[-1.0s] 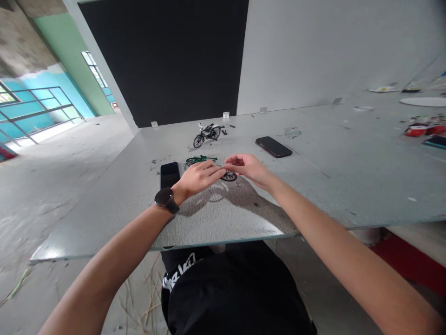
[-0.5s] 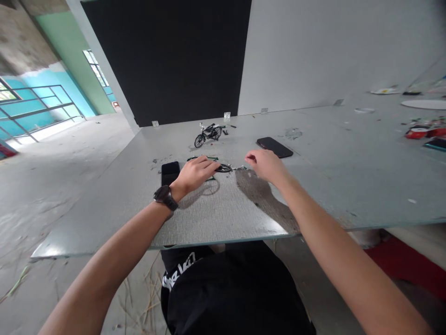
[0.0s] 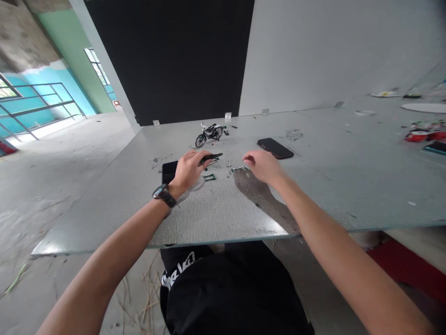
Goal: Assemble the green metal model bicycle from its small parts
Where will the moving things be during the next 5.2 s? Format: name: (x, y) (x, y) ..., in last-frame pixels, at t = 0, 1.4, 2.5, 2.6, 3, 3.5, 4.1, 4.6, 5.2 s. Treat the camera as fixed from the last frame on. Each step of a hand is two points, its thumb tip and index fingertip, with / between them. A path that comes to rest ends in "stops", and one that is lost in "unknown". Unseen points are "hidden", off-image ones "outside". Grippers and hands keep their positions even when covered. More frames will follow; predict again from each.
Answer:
black spoked model bicycle wheel: (212, 157) (203, 148) (191, 140) (191, 141) (193, 141) (195, 142) (192, 142) (193, 142) (178, 138)
green model bicycle frame: (208, 163) (208, 163) (213, 154) (219, 152) (229, 150) stops
left hand: (212, 161)/(212, 156) (205, 152)/(201, 150) (192, 142)/(188, 144) (193, 143)/(188, 144) (194, 144)/(190, 145) (196, 145)/(192, 147) (193, 145)/(189, 146) (194, 145)/(190, 146) (181, 139)/(176, 141)
right hand: (247, 161)/(243, 163) (261, 156)/(255, 156) (222, 155)/(217, 154) (228, 152)/(223, 151) (237, 153)/(232, 151) (240, 148)/(235, 152) (258, 161)/(263, 163) (262, 149)/(260, 149) (227, 160)/(228, 150)

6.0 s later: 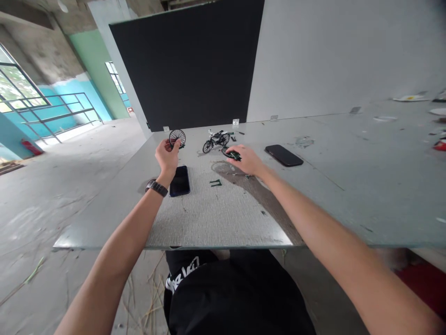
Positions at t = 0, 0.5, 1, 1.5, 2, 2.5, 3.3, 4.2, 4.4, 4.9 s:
black spoked model bicycle wheel: (177, 139) (147, 130) (158, 139) (173, 143) (194, 149) (226, 172) (237, 186) stops
green model bicycle frame: (233, 154) (269, 134) (256, 147) (239, 156) (235, 160) stops
left hand: (179, 140)/(176, 144) (150, 132)/(149, 134) (160, 140)/(158, 144) (174, 143)/(172, 145) (195, 152)/(191, 152) (222, 176)/(221, 171) (232, 186)/(232, 182) stops
right hand: (229, 159)/(226, 154) (265, 136)/(263, 130) (252, 150)/(252, 142) (234, 160)/(234, 155) (232, 167)/(232, 162) (240, 193)/(244, 195) (239, 178)/(243, 181) (235, 180)/(238, 183) (237, 178)/(236, 181) (236, 182)/(235, 182)

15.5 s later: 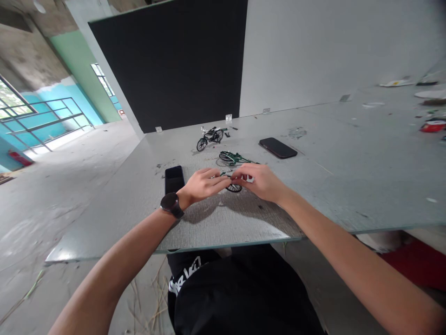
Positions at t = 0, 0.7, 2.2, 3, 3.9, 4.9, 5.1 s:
right hand: (232, 181)/(234, 182) (231, 182)/(237, 184) (227, 194)/(234, 181) (234, 178)/(232, 179) stops

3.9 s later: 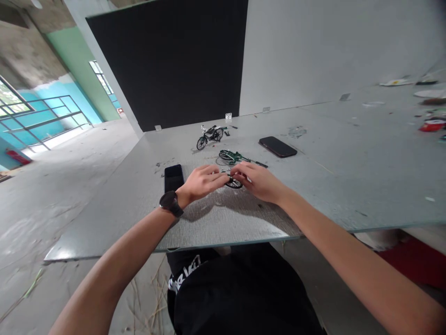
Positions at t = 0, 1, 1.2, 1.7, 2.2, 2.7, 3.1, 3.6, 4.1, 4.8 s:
left hand: (224, 179)/(226, 179) (227, 182)/(225, 181) (226, 181)/(226, 179) (225, 180)/(225, 180) (224, 179)/(224, 181) (225, 179)/(225, 180) (224, 179)/(225, 181) (224, 178)/(224, 179) (223, 178)/(224, 167) (223, 178)/(222, 174)
right hand: (234, 176)/(232, 177) (235, 177)/(232, 180) (236, 176)/(232, 179) (236, 176)/(232, 178) (237, 177)/(233, 178) (236, 175)/(233, 178) (236, 175)/(232, 178) (235, 175)/(232, 177) (228, 185)/(224, 178) (234, 176)/(227, 178)

